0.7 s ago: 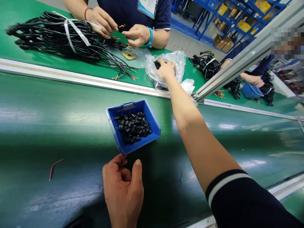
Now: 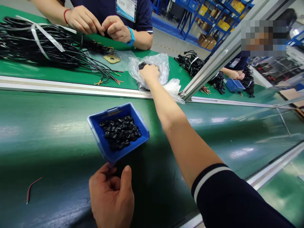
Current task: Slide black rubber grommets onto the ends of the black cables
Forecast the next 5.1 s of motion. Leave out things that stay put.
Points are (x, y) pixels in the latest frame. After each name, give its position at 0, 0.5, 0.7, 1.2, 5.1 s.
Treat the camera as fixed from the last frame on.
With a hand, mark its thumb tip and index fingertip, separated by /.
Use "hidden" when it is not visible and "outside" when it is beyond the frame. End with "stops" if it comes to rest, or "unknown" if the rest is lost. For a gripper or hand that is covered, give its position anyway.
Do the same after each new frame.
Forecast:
blue plastic parts bin: (118, 132) (130, 130) (131, 130) (130, 122) outside
handful of black rubber grommets: (148, 66) (152, 65) (155, 67) hidden hidden

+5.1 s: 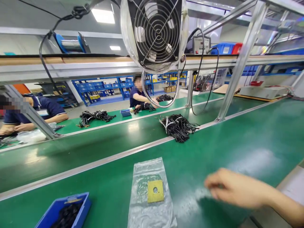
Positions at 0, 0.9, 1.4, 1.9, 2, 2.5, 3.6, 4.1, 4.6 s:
blue plastic parts bin: (64, 214) (64, 214) (64, 214) (64, 214) (64, 214) (64, 214) (64, 214) (65, 224) (105, 195)
tied bundle of black cables: hidden (200, 130) (235, 146) (222, 135) stops
tied bundle of black cables: (177, 128) (177, 128) (190, 138) (207, 153) (208, 162) (206, 162) (210, 169) (200, 167) (191, 164)
right hand: (205, 175)/(206, 174) (200, 117)/(200, 120) (245, 139)/(247, 133) (201, 156)/(199, 138) (200, 163)/(199, 145) (216, 166)/(203, 152) (178, 169)/(177, 173) unknown

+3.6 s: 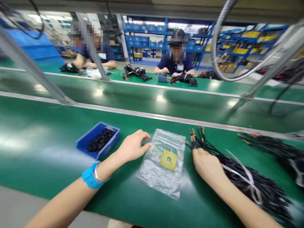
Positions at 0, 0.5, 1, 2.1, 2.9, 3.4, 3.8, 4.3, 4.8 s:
blue plastic parts bin: (98, 141) (103, 139) (129, 137) (135, 136) stops
tied bundle of black cables: (240, 181) (227, 170) (216, 161) (244, 182) stops
black rubber grommet: hidden hidden hidden (170, 152) (175, 159) (185, 159) (192, 165) (192, 166) (195, 170)
black cable with red and yellow wire tips: hidden hidden hidden (196, 151) (204, 163) (212, 166) (215, 176) (213, 175) (207, 173)
left hand: (150, 141)/(148, 138) (109, 140)/(111, 137) (135, 138)/(139, 130) (171, 153)/(170, 150) (176, 158)/(177, 160) (187, 160)/(186, 159) (196, 167)/(191, 162) (196, 170)/(191, 164) (200, 171)/(193, 166)

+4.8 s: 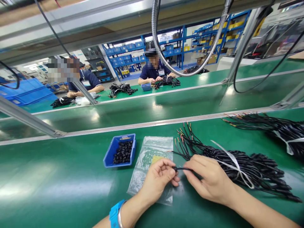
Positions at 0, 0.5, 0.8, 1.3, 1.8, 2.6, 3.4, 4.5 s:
black rubber grommet: (174, 169) (176, 174) (179, 177) (178, 172) (179, 176) (179, 171) (181, 170) (184, 185)
black cable with red and yellow wire tips: (185, 169) (182, 174) (183, 177) (184, 173) (183, 176) (182, 171) (185, 171) (195, 179)
left hand: (176, 169)/(174, 166) (179, 177)/(178, 171) (180, 179)/(181, 174) (178, 171)/(179, 168) (178, 177)/(181, 173) (181, 173)/(181, 169) (179, 176)/(174, 165) (186, 192)/(187, 182)
right hand: (188, 171)/(185, 171) (186, 175)/(183, 176) (185, 177)/(184, 181) (185, 174)/(184, 177) (185, 176)/(182, 180) (184, 171)/(180, 173) (184, 169)/(183, 174) (207, 177)/(202, 148)

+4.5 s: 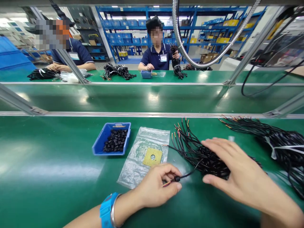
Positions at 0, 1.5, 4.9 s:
black rubber grommet: (177, 179) (177, 205) (177, 205)
black cable with red and yellow wire tips: (189, 174) (188, 194) (188, 194)
left hand: (181, 187)/(182, 178) (174, 167)/(178, 155) (157, 162)/(158, 157)
right hand: (203, 174)/(202, 146) (186, 169)/(184, 164) unknown

